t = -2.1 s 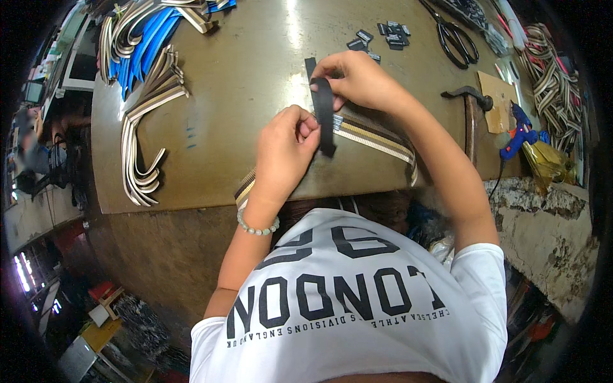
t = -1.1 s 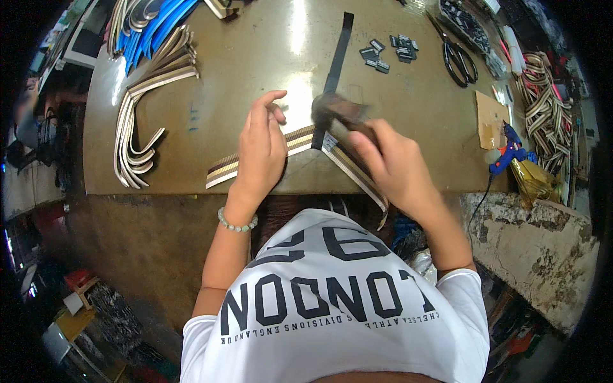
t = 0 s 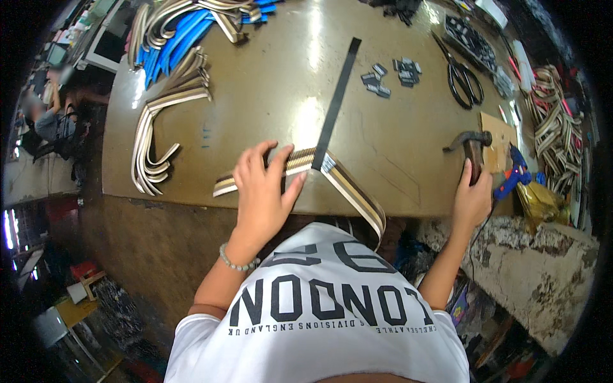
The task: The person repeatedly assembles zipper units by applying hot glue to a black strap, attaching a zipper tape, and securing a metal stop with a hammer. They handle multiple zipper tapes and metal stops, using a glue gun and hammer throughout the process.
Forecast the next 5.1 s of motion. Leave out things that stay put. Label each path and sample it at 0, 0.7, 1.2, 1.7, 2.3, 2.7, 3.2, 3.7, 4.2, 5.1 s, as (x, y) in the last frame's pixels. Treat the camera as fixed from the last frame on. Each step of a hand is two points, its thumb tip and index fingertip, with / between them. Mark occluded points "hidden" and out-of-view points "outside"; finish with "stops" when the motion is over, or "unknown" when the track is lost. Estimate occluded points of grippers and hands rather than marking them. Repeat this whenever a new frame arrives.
blue hot glue gun: (516, 172) (516, 172) (516, 172) (516, 172) (516, 172) (516, 172) (516, 172) (516, 172) (516, 172) (379, 137)
brown and cream striped V-shaped tape: (324, 162) outside outside outside outside outside outside hidden hidden hidden
black strap: hidden hidden hidden hidden (335, 12) (324, 72) (319, 102) (322, 109) (316, 121) (313, 124)
left hand: (297, 173)/(290, 150) outside outside outside (299, 47)/(293, 45) (272, 143)/(265, 140) (301, 178)/(297, 177) (317, 205)/(300, 207) (313, 195)/(317, 163) (310, 198)/(316, 167)
right hand: (470, 163)/(481, 169) (469, 161)/(480, 166) (468, 161)/(479, 166) (464, 159)/(475, 163) (457, 148)/(472, 143) (293, 119)/(278, 127) (307, 128)/(315, 130) (316, 22)/(327, 18) (521, 183)/(529, 193) (375, 150)/(392, 122)

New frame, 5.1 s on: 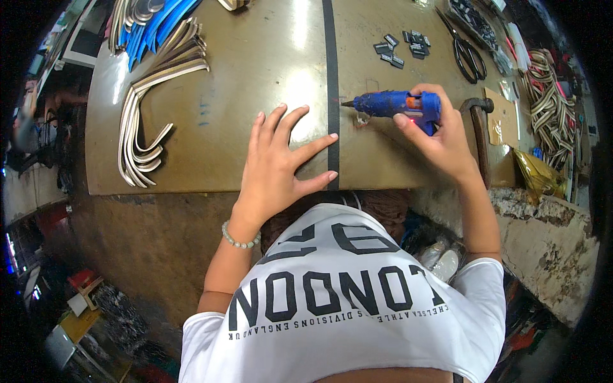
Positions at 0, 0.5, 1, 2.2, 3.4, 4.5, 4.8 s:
blue hot glue gun: (402, 105) (390, 82) (536, 123) (524, 139) (524, 139) (532, 115) (405, 71)
black strap: (332, 91) (331, 89) (341, 70) stops
brown and cream striped V-shaped tape: hidden hidden hidden (120, 67) (331, 93) stops
left hand: (325, 173)/(331, 139) (327, 176)/(332, 141) (298, 157)/(293, 120) (111, 85)/(109, 84) (315, 94)/(304, 93) (316, 102)/(319, 88) (320, 100)/(317, 89)
right hand: (397, 119)/(411, 91) (384, 95)/(396, 72) (534, 116)/(530, 118) (530, 134)/(538, 133) (343, 94)/(345, 85) (520, 114)/(531, 116) (392, 81)/(403, 67)

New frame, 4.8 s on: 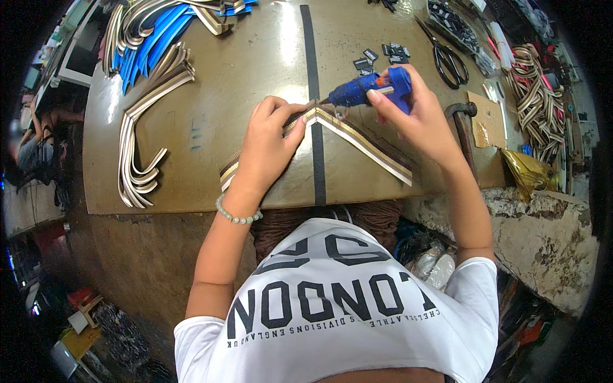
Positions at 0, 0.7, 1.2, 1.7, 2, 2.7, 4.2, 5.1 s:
blue hot glue gun: (375, 89) (365, 117) (475, 112) (475, 134) (468, 131) (455, 133) (507, 148) (507, 148)
brown and cream striped V-shaped tape: (315, 111) (316, 111) (365, 141) (365, 141) (365, 141) (365, 141) (365, 141) (325, 135)
small black label: hidden hidden hidden hidden hidden hidden (362, 67) (334, 139)
left hand: (303, 120)/(301, 109) (303, 121)/(302, 109) (358, 133)/(355, 114) (395, 135)/(389, 131) (377, 106)/(372, 101) (373, 99)/(375, 100) (280, 132)/(277, 126) (293, 191)/(313, 164)
right hand: (369, 97)/(381, 82) (360, 131)/(374, 112) (495, 119)/(469, 110) (492, 146)/(470, 133) (487, 145)/(460, 133) (475, 148)/(455, 133) (360, 63)/(359, 54) (338, 145)/(339, 131)

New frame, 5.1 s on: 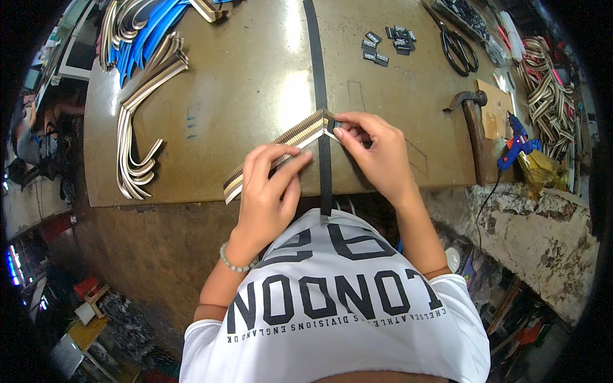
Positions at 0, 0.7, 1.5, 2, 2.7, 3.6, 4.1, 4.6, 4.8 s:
claw hammer with wooden handle: (471, 120) (471, 120) (471, 120) (471, 120) (471, 120) (384, 123) (472, 119) (479, 123) (479, 123)
black strap: (321, 98) (320, 99) (318, 91) (315, 77) (317, 87) (316, 84) (323, 78) (317, 75) (351, 82)
brown and cream striped V-shaped tape: (323, 122) (323, 121) (318, 118) (323, 119) (327, 122) (321, 124) (330, 117) (309, 124) (332, 125)
left hand: (291, 180)/(310, 152) (312, 172)/(318, 141) (319, 132)/(302, 114) (324, 135)/(314, 113) (319, 130)/(321, 107) (295, 145)/(292, 126) (314, 133)/(301, 130) (325, 145)/(324, 149) (329, 142)/(322, 138)
right hand: (339, 132)/(339, 117) (333, 126)/(336, 116) (332, 119)/(322, 102) (314, 92)/(327, 92) (354, 146)/(334, 127) (368, 153)/(383, 156) (470, 134)/(480, 132) (316, 128)/(315, 130) (326, 130)/(322, 126)

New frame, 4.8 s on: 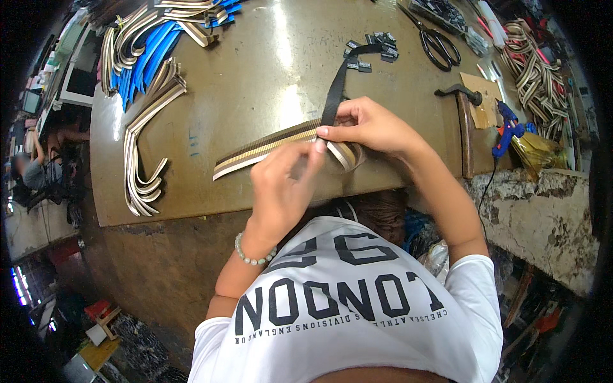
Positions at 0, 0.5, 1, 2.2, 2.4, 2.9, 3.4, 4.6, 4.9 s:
blue hot glue gun: (510, 127) (510, 127) (510, 127) (513, 117) (508, 120) (520, 116) (451, 95) (418, 110) (522, 135)
black strap: (335, 91) (320, 148) (330, 161) (327, 158) (318, 150) (322, 142) (326, 137) stops
brown and cream striped V-shaped tape: (320, 131) (318, 134) (315, 124) (311, 132) (307, 123) (310, 114) (323, 112) stops
left hand: (320, 148)/(314, 146) (303, 140)/(298, 136) (302, 139)/(306, 117) (305, 161)/(307, 139) (296, 163)/(306, 138) (295, 155)/(309, 128) (302, 144)/(310, 124) stops
right hand: (317, 138)/(314, 135) (335, 140)/(314, 124) (330, 147)/(317, 135) (503, 116)/(521, 129) (508, 119)/(515, 132) (506, 119)/(523, 125) (455, 106)/(461, 86) (423, 122)/(428, 99) (509, 125)/(513, 129)

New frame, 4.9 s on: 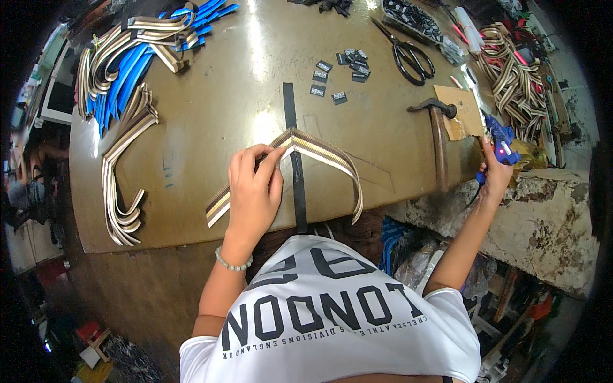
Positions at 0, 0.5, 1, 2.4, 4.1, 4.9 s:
blue hot glue gun: (499, 141) (487, 132) (496, 130) (508, 133) stops
left hand: (274, 170)/(281, 150) (272, 170)/(278, 152) (272, 168)/(278, 151) (268, 174)/(272, 161) stops
right hand: (485, 134)/(489, 138) (475, 126)/(482, 132) (485, 122)/(489, 131) (451, 46)/(450, 40) (459, 45)/(461, 36) (454, 50)/(455, 44)

